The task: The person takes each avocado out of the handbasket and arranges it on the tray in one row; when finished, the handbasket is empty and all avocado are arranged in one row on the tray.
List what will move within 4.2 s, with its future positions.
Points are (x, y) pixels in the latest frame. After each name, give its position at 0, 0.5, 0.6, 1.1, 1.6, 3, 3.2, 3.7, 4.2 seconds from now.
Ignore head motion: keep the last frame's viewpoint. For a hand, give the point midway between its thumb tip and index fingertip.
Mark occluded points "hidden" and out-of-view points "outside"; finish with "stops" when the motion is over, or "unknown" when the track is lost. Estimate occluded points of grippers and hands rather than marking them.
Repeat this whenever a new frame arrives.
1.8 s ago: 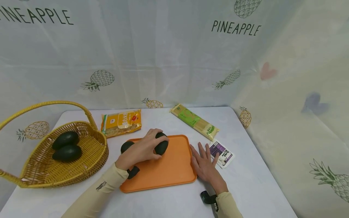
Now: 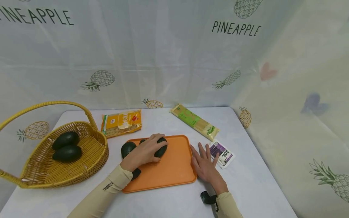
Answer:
left hand: (164, 154) (166, 154) (166, 154) (165, 154) (167, 153) (144, 144) (138, 142) (121, 140) (100, 140)

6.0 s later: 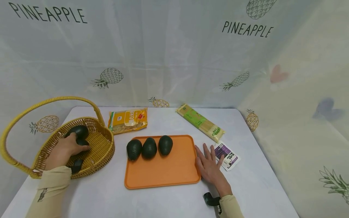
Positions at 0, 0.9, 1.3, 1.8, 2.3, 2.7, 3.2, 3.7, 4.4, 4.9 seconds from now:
dark green avocado: (81, 144) (83, 142) (84, 140) (91, 137) (105, 138) (118, 139) (129, 141) (140, 143) (154, 143) (163, 143)

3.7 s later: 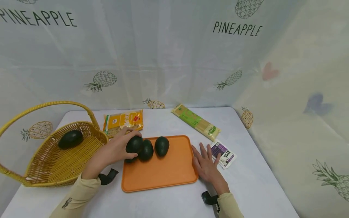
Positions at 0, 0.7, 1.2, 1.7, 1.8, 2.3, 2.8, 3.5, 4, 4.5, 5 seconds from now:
dark green avocado: (134, 145) (149, 144) (157, 144) (163, 144) (163, 144) (169, 143) (173, 143) stops
left hand: (139, 148) (154, 149) (161, 149) (168, 150) (169, 149) (175, 148) (178, 148) stops

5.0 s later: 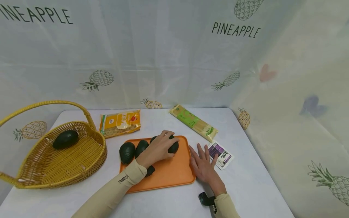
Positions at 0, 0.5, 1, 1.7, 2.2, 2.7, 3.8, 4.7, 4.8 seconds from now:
dark green avocado: (66, 139) (66, 139) (66, 139) (66, 139) (66, 139) (66, 139) (70, 137) (71, 147) (72, 146)
left hand: (178, 149) (171, 147) (165, 145) (149, 141) (134, 135) (104, 128) (73, 138) (69, 146) (70, 146)

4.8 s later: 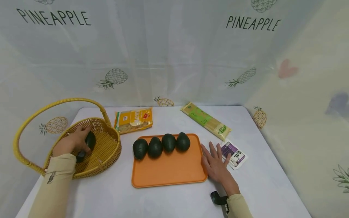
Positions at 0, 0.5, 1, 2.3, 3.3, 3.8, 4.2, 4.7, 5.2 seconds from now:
dark green avocado: (89, 141) (93, 137) (97, 134) (137, 136) (169, 139) (179, 139) (186, 141) (194, 139) (199, 139)
left hand: (88, 141) (93, 139) (101, 135) (140, 139) (173, 142) (183, 142) (190, 142) (199, 140) (203, 141)

